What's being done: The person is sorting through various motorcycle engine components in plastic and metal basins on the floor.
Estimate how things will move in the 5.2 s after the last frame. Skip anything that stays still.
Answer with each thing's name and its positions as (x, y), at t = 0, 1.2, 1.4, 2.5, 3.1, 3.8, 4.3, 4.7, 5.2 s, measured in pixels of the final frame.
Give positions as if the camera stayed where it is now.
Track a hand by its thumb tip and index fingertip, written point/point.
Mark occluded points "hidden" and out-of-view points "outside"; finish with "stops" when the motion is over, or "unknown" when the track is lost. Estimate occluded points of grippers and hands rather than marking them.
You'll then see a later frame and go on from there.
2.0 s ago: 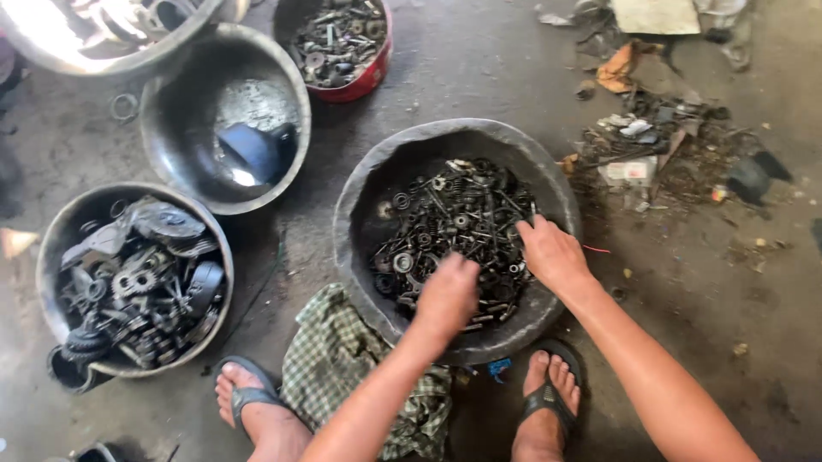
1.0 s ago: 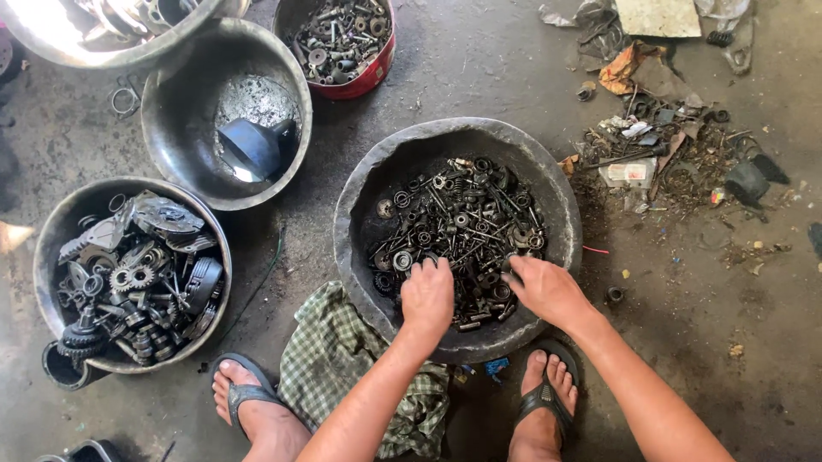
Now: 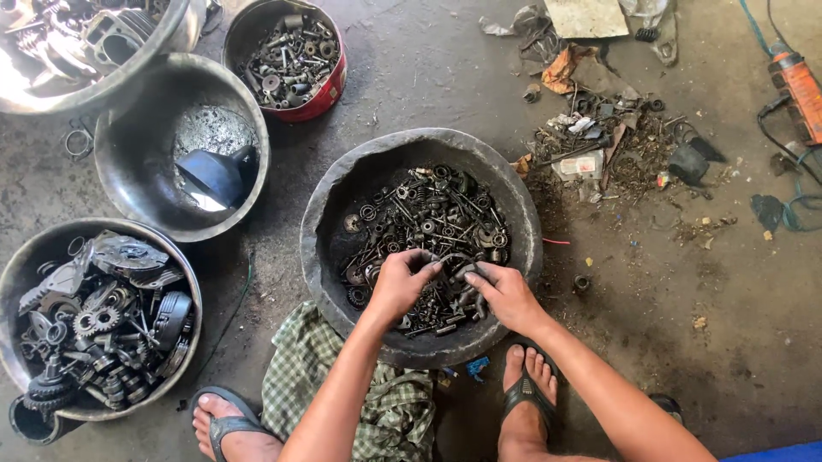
flat metal ring: (455, 268) (453, 269) (444, 270) (420, 271) (429, 279) (440, 288) (435, 285) (432, 283) (427, 280)
handful of small dark metal parts: hidden hidden hidden (582, 277) (577, 289) (558, 274) (536, 277) (526, 282) (514, 288)
left hand: (435, 269)/(438, 262) (433, 269)/(433, 263) (426, 269)/(426, 262) (415, 273)/(412, 257) (445, 309)/(442, 278) (424, 235)/(426, 229) (436, 293)/(440, 278) (432, 312)/(447, 289) (411, 308)/(427, 279)
right hand: (467, 277)/(469, 275) (469, 275)/(459, 259) (458, 279)/(454, 262) (569, 289)/(593, 275) (566, 298)/(586, 284) (549, 278)/(557, 263) (531, 270)/(539, 254) (466, 322)/(463, 307) (477, 324)/(472, 304)

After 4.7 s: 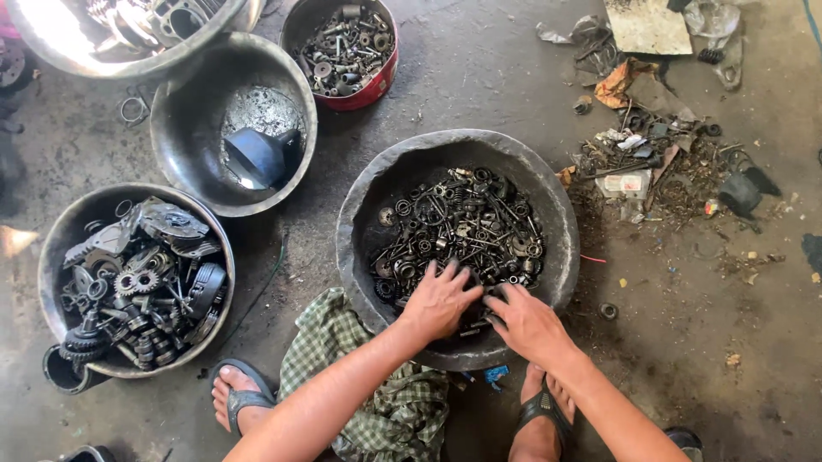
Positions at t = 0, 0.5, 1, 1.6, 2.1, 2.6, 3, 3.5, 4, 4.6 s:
flat metal ring: (462, 279) (457, 275) (435, 245) (400, 197) stops
handful of small dark metal parts: (561, 290) (547, 294) (534, 298) (567, 316) (561, 323) stops
left hand: (460, 308)/(477, 286) (438, 301)/(457, 274) (408, 231)/(403, 224) (390, 236)/(388, 237) (399, 249)/(398, 241) (413, 254)/(413, 237) (395, 237)/(392, 227) (388, 243)/(388, 235) (423, 245)/(411, 222) (490, 293)/(483, 279)
right hand: (494, 322)/(491, 307) (503, 326)/(500, 305) (518, 310)/(520, 292) (552, 311)/(563, 305) (551, 316)/(550, 314) (550, 317)/(548, 311) (553, 318)/(552, 314) (554, 317)/(559, 313) stops

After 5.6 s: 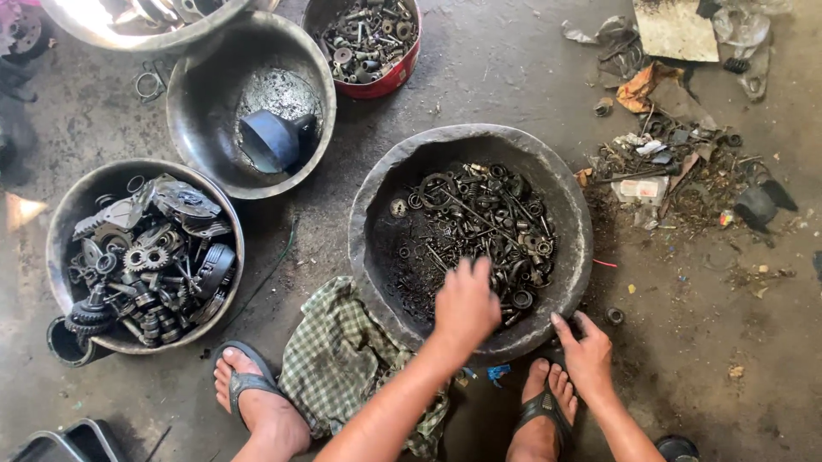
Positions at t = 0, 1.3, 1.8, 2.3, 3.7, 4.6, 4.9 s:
large dark basin of small engine parts: (470, 243) (470, 243) (470, 243) (470, 243) (465, 248) (475, 133) (493, 133)
handful of small dark metal parts: (573, 330) (572, 328) (572, 327) (571, 326) (571, 320) (610, 271) (622, 256)
left hand: (482, 297)/(480, 260) (456, 238)/(461, 208) (470, 270)/(463, 261) (454, 237)/(480, 203) (368, 233)/(351, 233) (369, 151)/(362, 157) (416, 275)/(420, 252)
right hand: (557, 321)/(562, 318) (554, 319)/(566, 316) (553, 320)/(562, 318) (551, 320)/(572, 314) (549, 312)/(556, 304) (572, 187)/(586, 175) (622, 251)/(624, 244)

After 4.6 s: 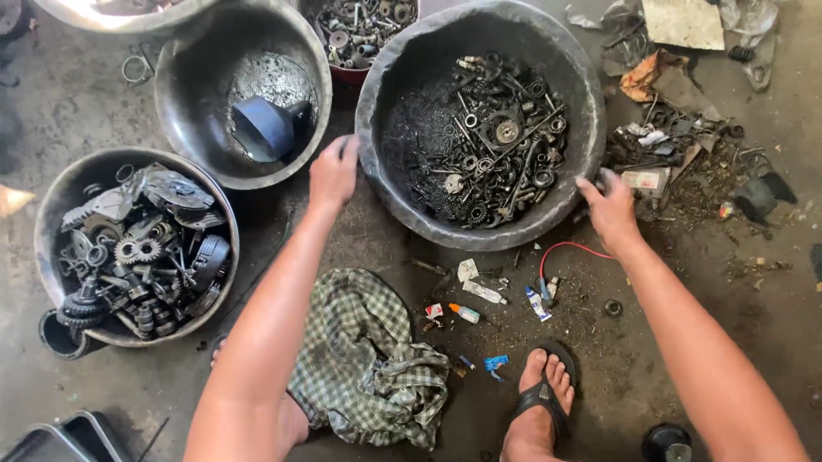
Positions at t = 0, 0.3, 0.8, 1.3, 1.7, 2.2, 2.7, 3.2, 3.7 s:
large dark basin of small engine parts: (479, 126) (499, 127) stops
green checkered cloth: (363, 359) (363, 359) (363, 359) (363, 359) (372, 349) (433, 362) (444, 341) (525, 349) (572, 342)
handful of small dark metal parts: (612, 272) (624, 256) (627, 302) (547, 309) (577, 322) (508, 266) hidden hidden hidden
left hand: (367, 142)/(359, 149) (413, 272)/(417, 249) (458, 268)/(443, 257) (530, 324)/(528, 297) (342, 392)/(391, 389) (420, 355)/(415, 341) (446, 310)/(453, 281) (530, 361)/(495, 309) (588, 328)/(580, 295)
right hand: (575, 184)/(590, 173) (624, 252)/(627, 244) (611, 297)/(622, 293) (539, 305)/(543, 298) (568, 311)/(567, 310) (499, 266)/(498, 255) (437, 347)/(459, 281) (507, 279)/(510, 282) (572, 317)/(557, 308)

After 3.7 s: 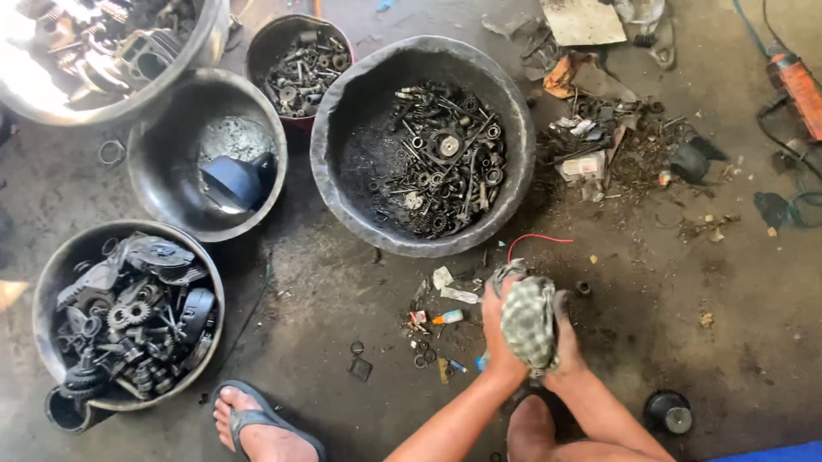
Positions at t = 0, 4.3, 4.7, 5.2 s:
green checkered cloth: (528, 321) (540, 277) stops
round metal cup-shaped housing: (72, 409) (119, 456) (161, 453) (311, 329)
handful of small dark metal parts: hidden hidden (500, 316) (466, 332)
left hand: (537, 303)/(525, 275) outside outside/(108, 460) (315, 367)/(281, 311)
right hand: (535, 304)/(521, 299) (516, 290)/(521, 271) (490, 327)/(489, 309) (456, 344)/(454, 323)

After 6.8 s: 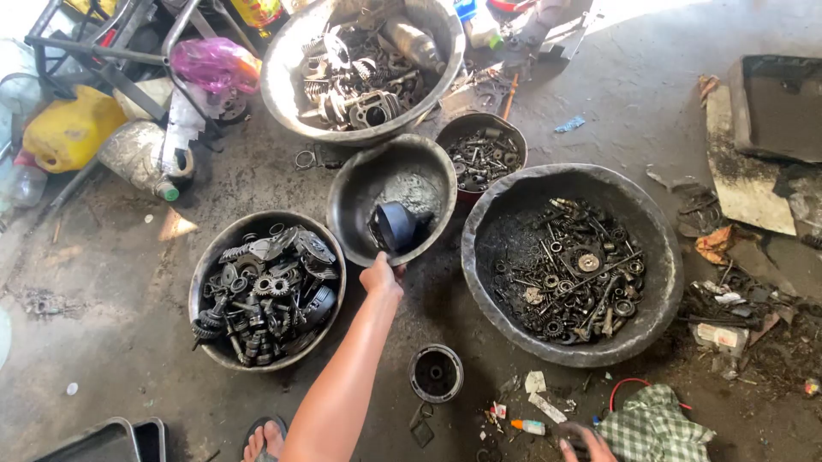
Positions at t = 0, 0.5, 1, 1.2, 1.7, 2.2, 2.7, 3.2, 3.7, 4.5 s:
green checkered cloth: (655, 426) (655, 426) (655, 426) (655, 426) (655, 426) (655, 426) (655, 426) (626, 450) (592, 420) (644, 422)
steel bowl with a blue funnel: (392, 201) (428, 182) (633, 237) (639, 228) (647, 84) (593, 88) stops
handful of small dark metal parts: (575, 439) (585, 414) (565, 344) (556, 316) (533, 237) (593, 235) (649, 234) hidden hidden hidden
left hand: (381, 254)/(388, 258) (405, 248)/(411, 255) (549, 276)/(554, 286) (560, 266)/(561, 277) (540, 236)/(543, 229) (546, 315)/(537, 296) (520, 329)/(531, 300) (596, 399)/(606, 370) (622, 400)/(621, 396) (571, 339)/(570, 331)
right hand: (562, 441)/(564, 425) (573, 420)/(578, 402) (683, 314)/(668, 310) (685, 297)/(692, 296) (663, 136)/(672, 136) (596, 129)/(591, 129) (634, 237)/(641, 226) (650, 438)/(653, 404) (631, 427)/(606, 412) (689, 458)/(716, 448)

